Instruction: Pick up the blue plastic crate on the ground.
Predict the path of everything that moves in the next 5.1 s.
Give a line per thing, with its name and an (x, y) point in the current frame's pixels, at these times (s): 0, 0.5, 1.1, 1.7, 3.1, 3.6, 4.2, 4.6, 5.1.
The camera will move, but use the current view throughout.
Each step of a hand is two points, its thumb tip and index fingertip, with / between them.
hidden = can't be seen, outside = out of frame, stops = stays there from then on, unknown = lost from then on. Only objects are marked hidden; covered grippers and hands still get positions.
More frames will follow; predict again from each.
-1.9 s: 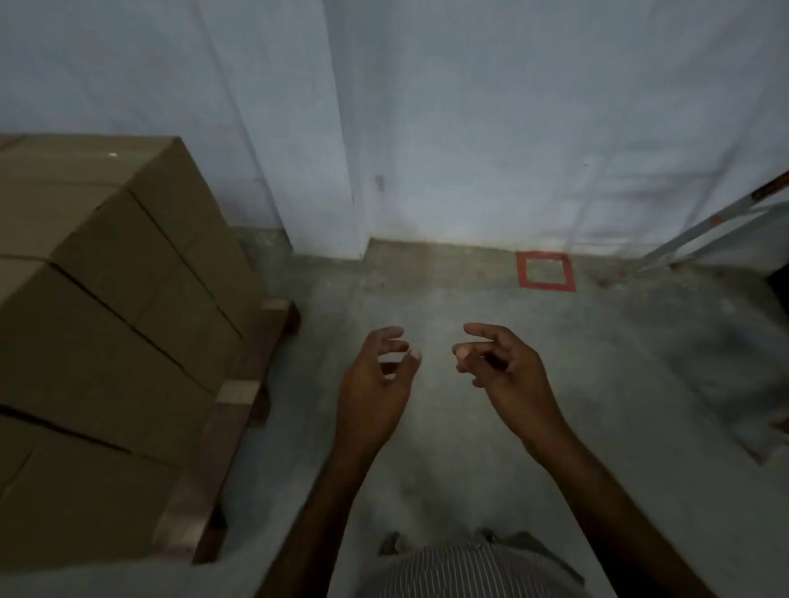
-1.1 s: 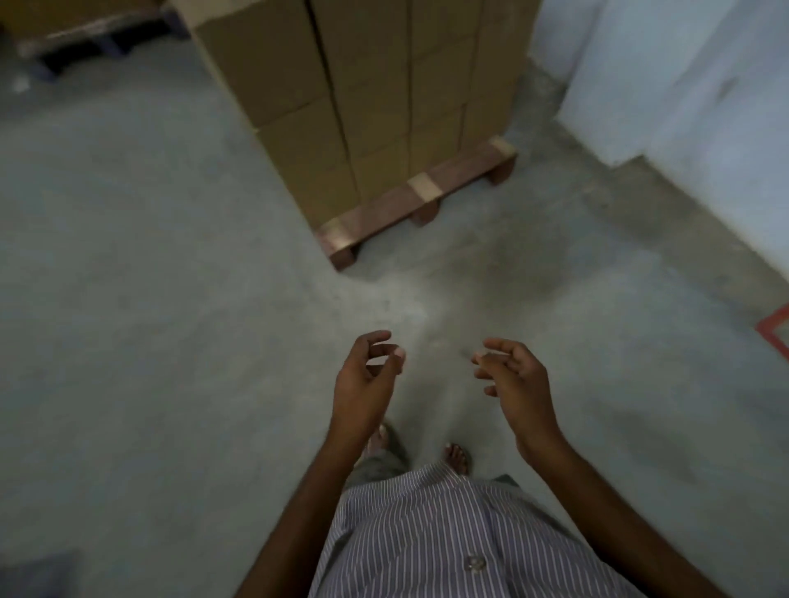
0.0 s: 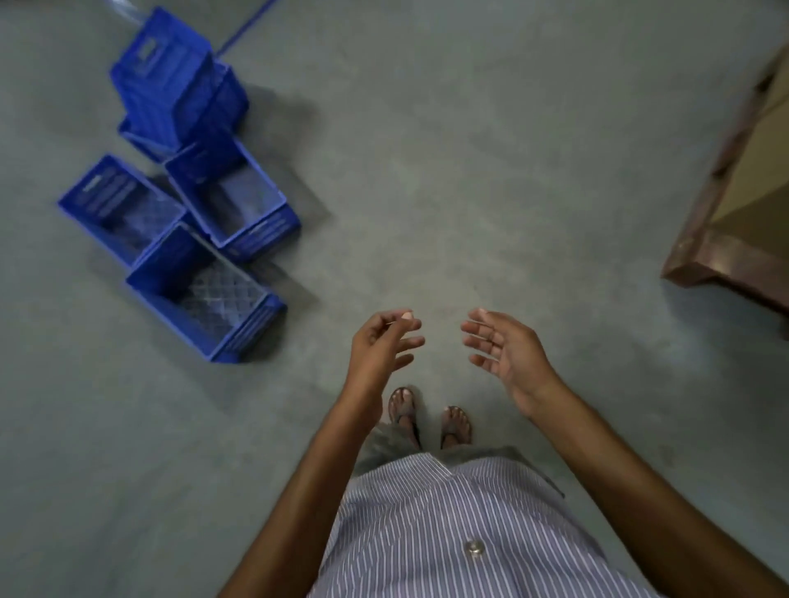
blue plastic crate with lattice bottom: (206, 293) (206, 293) (206, 293) (206, 293) (191, 288) (188, 283) (126, 317) (173, 325) (117, 337)
left hand: (402, 318)/(404, 317) (146, 346)/(141, 330) outside (73, 294)/(79, 291) (164, 334)/(159, 339) (138, 319)/(143, 323) (126, 294)/(144, 302) (93, 283)/(98, 304) outside
right hand: (475, 315)/(463, 318) (224, 337)/(233, 325) (76, 268)/(86, 255) (139, 303)/(133, 306) (191, 292)/(198, 294) (161, 271)/(172, 279) (56, 283)/(60, 297) (31, 285)/(40, 303) (91, 342)/(82, 363)

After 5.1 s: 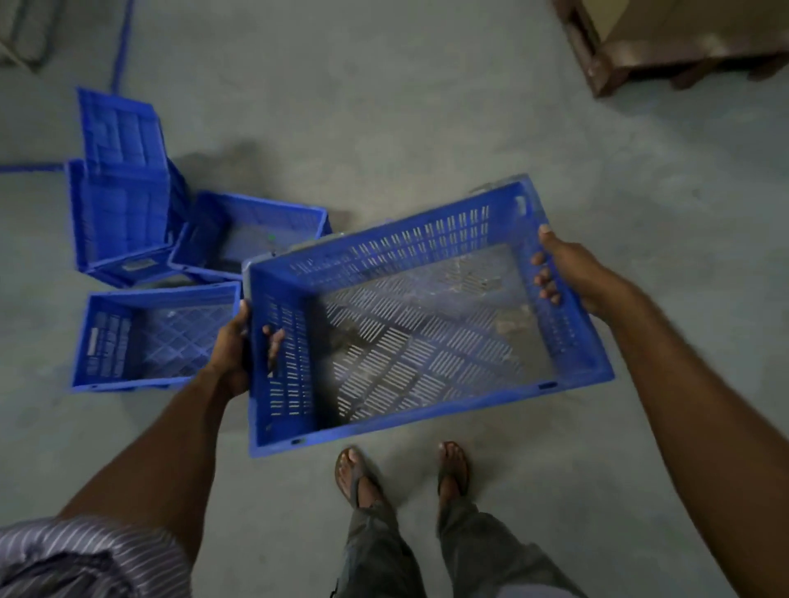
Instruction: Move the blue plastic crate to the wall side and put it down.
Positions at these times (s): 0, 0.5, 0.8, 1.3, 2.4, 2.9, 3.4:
blue plastic crate with lattice bottom: (419, 323) (468, 338) (585, 333) (771, 242) outside outside outside
left hand: (246, 299)/(266, 332) (330, 207)/(333, 267) (501, 159)/(486, 217) (767, 36)/(712, 101) outside outside outside
right hand: (543, 225)/(537, 261) (679, 278)/(662, 326) outside outside outside outside outside

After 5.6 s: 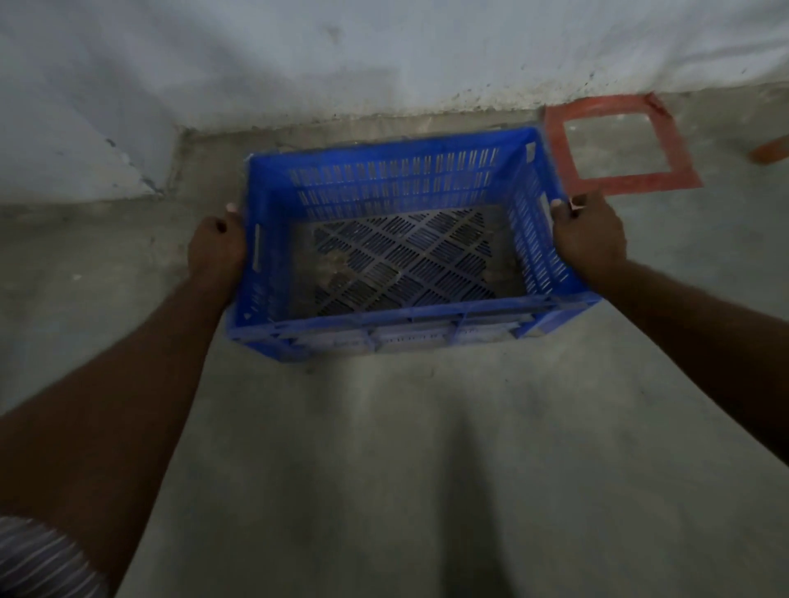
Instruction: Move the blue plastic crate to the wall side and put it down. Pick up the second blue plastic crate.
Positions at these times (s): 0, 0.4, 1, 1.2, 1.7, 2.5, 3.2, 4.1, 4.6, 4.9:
blue plastic crate with lattice bottom: (407, 244) (391, 253) (391, 253) (391, 253) (391, 253) (391, 253) (391, 253) hidden hidden hidden
left hand: (235, 214)/(236, 240) (145, 262)/(155, 275) unknown
right hand: (558, 198)/(568, 210) (651, 282)/(656, 275) unknown

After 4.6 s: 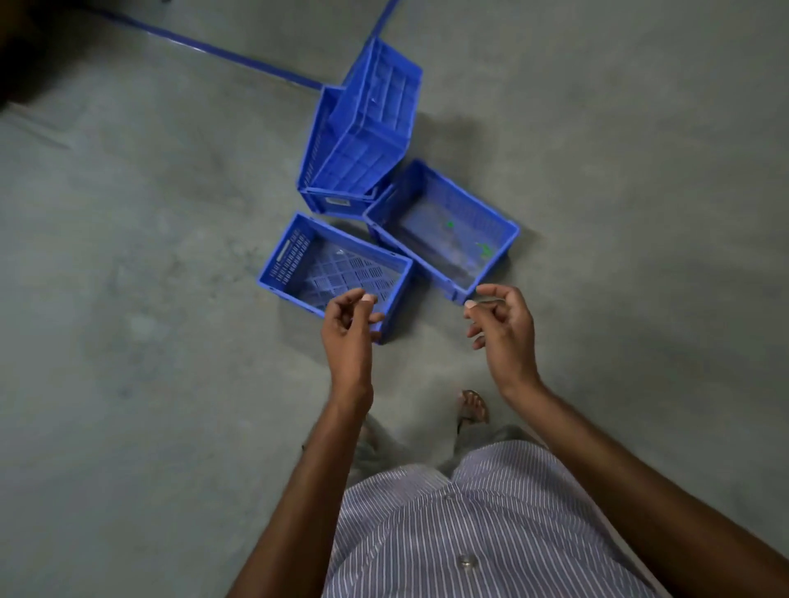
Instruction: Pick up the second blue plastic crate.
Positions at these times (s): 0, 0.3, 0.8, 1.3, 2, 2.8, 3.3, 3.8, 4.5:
blue plastic crate with green marks: (441, 229) (441, 229) (441, 229) (441, 229) (461, 241) (491, 262) (501, 272) (503, 272) (550, 259)
left hand: (368, 299)/(363, 295) (319, 260)/(320, 257) (403, 227)/(403, 225) (459, 267)/(459, 264) (486, 306)/(493, 303) (471, 240)/(470, 230) (444, 210)/(447, 224) (450, 208)/(450, 231) (528, 153)/(503, 173)
right hand: (471, 305)/(478, 296) (409, 264)/(422, 258) (485, 244)/(489, 241) (503, 261)/(500, 263) (520, 275)/(517, 274) (570, 275)/(556, 283) (571, 277)/(556, 285) (572, 276)/(557, 285) (641, 296)/(618, 302)

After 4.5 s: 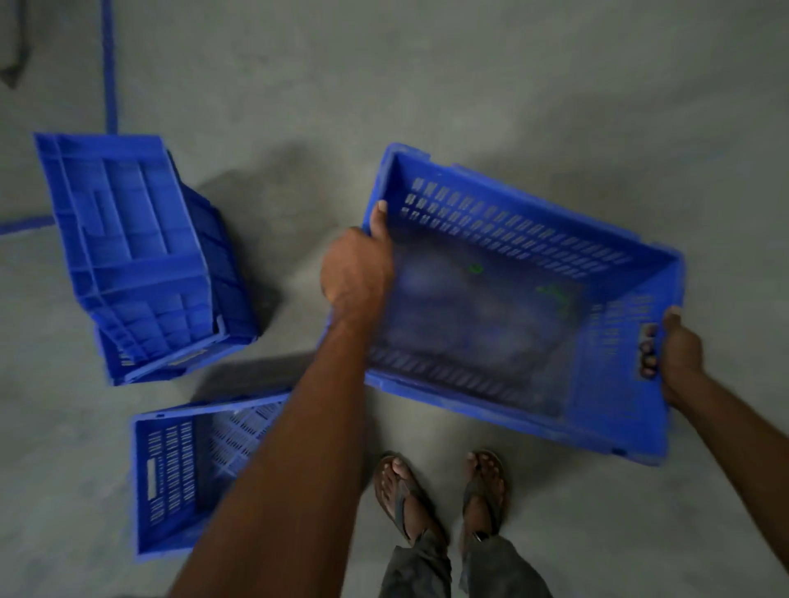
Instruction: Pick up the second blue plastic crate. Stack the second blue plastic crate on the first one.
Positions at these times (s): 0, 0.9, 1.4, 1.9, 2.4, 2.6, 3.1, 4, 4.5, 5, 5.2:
blue plastic crate with green marks: (508, 308) hidden hidden hidden hidden hidden hidden hidden outside outside outside
left hand: (375, 199)/(358, 242) outside/(686, 29) unknown

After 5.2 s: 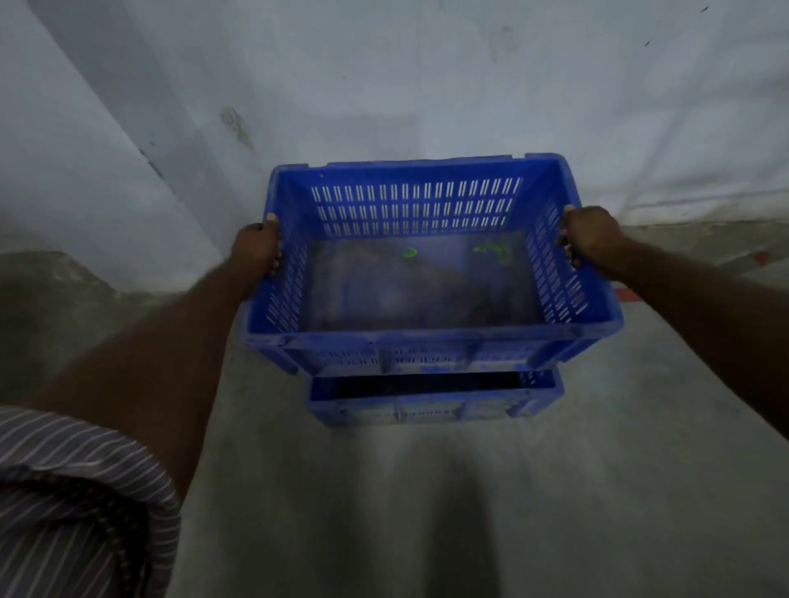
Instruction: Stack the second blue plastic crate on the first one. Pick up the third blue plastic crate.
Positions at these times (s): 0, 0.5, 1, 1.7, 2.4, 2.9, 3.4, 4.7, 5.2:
blue plastic crate with green marks: (428, 269) (432, 284) (425, 302) (431, 311) (437, 316) stops
left hand: (274, 214)/(284, 243) (294, 246)/(302, 267) (295, 258)/(305, 281) (302, 264)/(312, 291) (300, 272)/(312, 299) (302, 271)/(312, 297) (293, 325)/(279, 313) unknown
right hand: (566, 209)/(559, 234) (542, 220)/(541, 245) (554, 247)/(558, 250) (566, 268)/(569, 269) unknown

